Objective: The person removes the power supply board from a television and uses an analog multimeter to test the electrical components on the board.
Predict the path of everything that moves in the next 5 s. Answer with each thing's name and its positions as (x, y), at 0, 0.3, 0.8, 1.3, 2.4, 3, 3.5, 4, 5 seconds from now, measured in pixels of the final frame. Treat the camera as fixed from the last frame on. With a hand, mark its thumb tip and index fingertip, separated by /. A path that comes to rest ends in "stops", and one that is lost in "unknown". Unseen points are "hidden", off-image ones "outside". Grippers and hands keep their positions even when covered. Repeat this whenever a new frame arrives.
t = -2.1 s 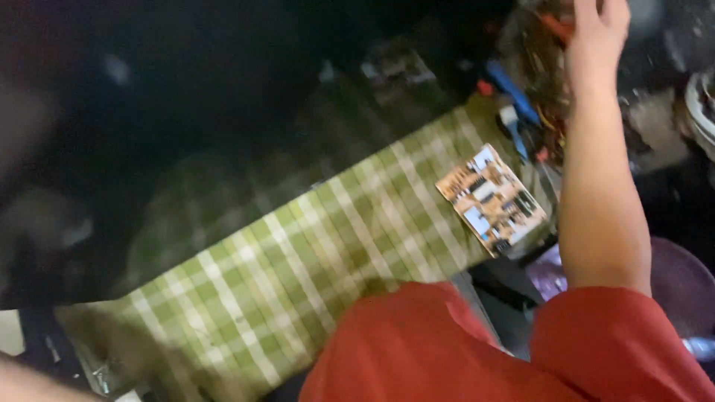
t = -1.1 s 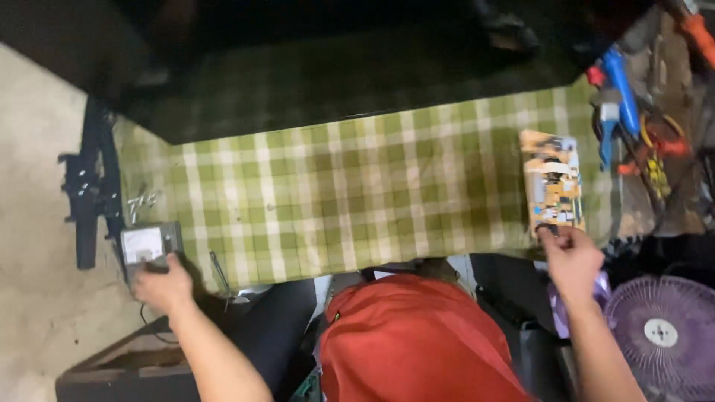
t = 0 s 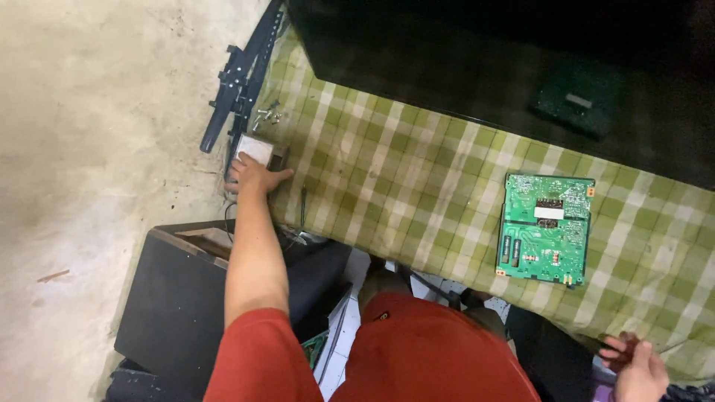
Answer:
gray analog multimeter: (256, 163) (262, 169) (278, 164) (438, 204) (424, 184) stops
red test probe: hidden hidden hidden hidden hidden (464, 328) (453, 339) (442, 351) (403, 330)
black test probe: (303, 209) (303, 209) (303, 209) (303, 209) hidden (446, 314) (445, 307) (420, 315) hidden
left hand: (294, 172)/(238, 154) (294, 178)/(238, 153) (307, 173)/(246, 144) (480, 221)/(417, 167) (454, 348)/(443, 348) (456, 340)/(451, 338) (446, 338)/(445, 341) (435, 348)/(441, 342) (422, 388)/(424, 364)
right hand: (647, 342)/(622, 337) (600, 355)/(584, 348) (548, 330)/(548, 316) (415, 309)/(393, 275) (461, 342)/(452, 328) (459, 333)/(446, 327) (448, 341)/(442, 329) (436, 358)/(438, 326) (424, 342)/(412, 319)

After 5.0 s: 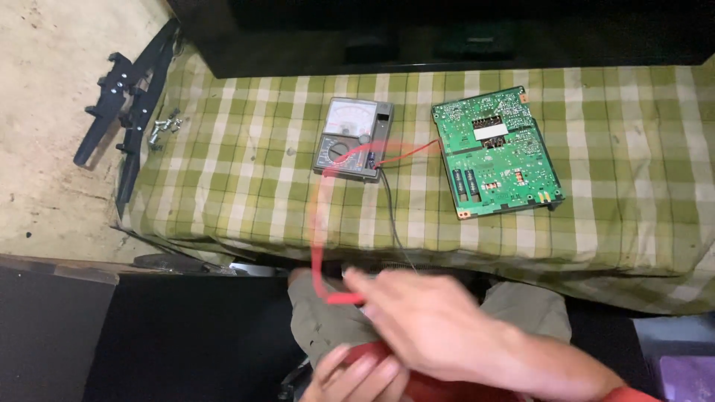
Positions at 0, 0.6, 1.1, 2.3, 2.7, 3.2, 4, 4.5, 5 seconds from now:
red test probe: (347, 298) (366, 321) (350, 301) (267, 285) (387, 251) (419, 168) (446, 185) stops
black test probe: hidden (372, 344) (456, 294) (363, 133) (427, 219) (561, 191) (502, 177) (496, 177) (495, 180)
left hand: (405, 400)/(400, 358) (367, 327)/(365, 312) (342, 306)/(337, 309) (252, 312)/(260, 278) (389, 256)/(401, 242) (424, 170)/(427, 161) (454, 187)/(456, 177) stops
right hand: (384, 309)/(359, 279) (390, 355)/(368, 332) (476, 290)/(468, 282) (358, 153)/(351, 144) (421, 246)/(418, 231) (549, 183)/(553, 175) (499, 183)/(498, 177) (491, 183)/(489, 177) (490, 184)/(487, 178)

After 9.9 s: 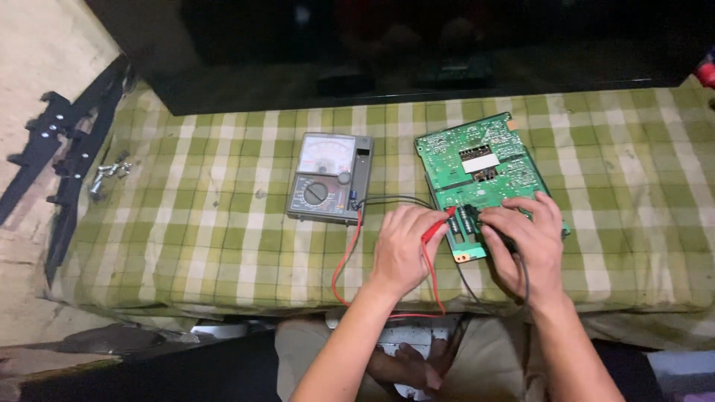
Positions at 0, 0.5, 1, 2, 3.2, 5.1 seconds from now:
black test probe: (486, 226) (485, 225) (483, 226) (478, 226) (451, 222) hidden
left hand: (446, 228)/(448, 217) (447, 226)/(449, 216) (447, 227)/(447, 216) (436, 220)/(439, 212) (442, 225)/(447, 211) (217, 174)/(206, 155)
right hand: (483, 226)/(479, 219) (483, 227)/(479, 220) (482, 226)/(478, 219) (481, 224)/(477, 219) (487, 229)/(484, 219) (698, 143)/(699, 132)

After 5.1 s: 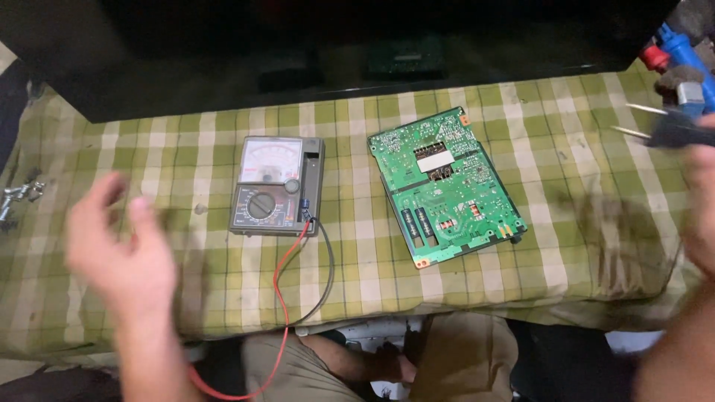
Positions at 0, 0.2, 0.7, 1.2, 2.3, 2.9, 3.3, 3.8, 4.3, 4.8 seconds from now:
black two-pin power plug with cord: (675, 131) (507, 115) (458, 147) (426, 182) (424, 171) (431, 176) (433, 167) (431, 180) stops
left hand: (136, 199)/(119, 178) (189, 148)/(186, 133) (183, 157)/(189, 158) (188, 157)/(191, 159) stops
right hand: (655, 136)/(656, 124) (518, 119)/(516, 102) (456, 155)/(459, 143) (425, 187)/(421, 180) (422, 181)/(417, 165) (423, 181)/(428, 170) (431, 166)/(437, 162) (424, 181)/(436, 177) (424, 181)/(439, 182) (425, 179)/(440, 181)

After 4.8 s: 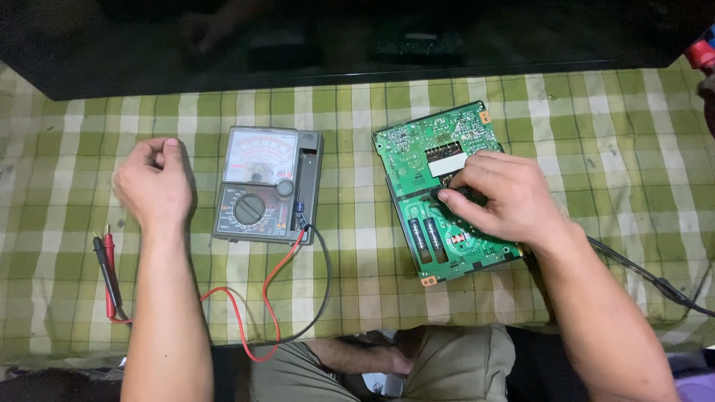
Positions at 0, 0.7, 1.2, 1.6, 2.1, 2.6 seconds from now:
black two-pin power plug with cord: (449, 194) (445, 200) (445, 200) (445, 200) (437, 198) (430, 197)
right hand: (440, 191)/(457, 193) (437, 197)/(455, 200) (437, 198)/(455, 200) (437, 198)/(457, 202) (424, 200)/(453, 201) (419, 202)/(443, 199)

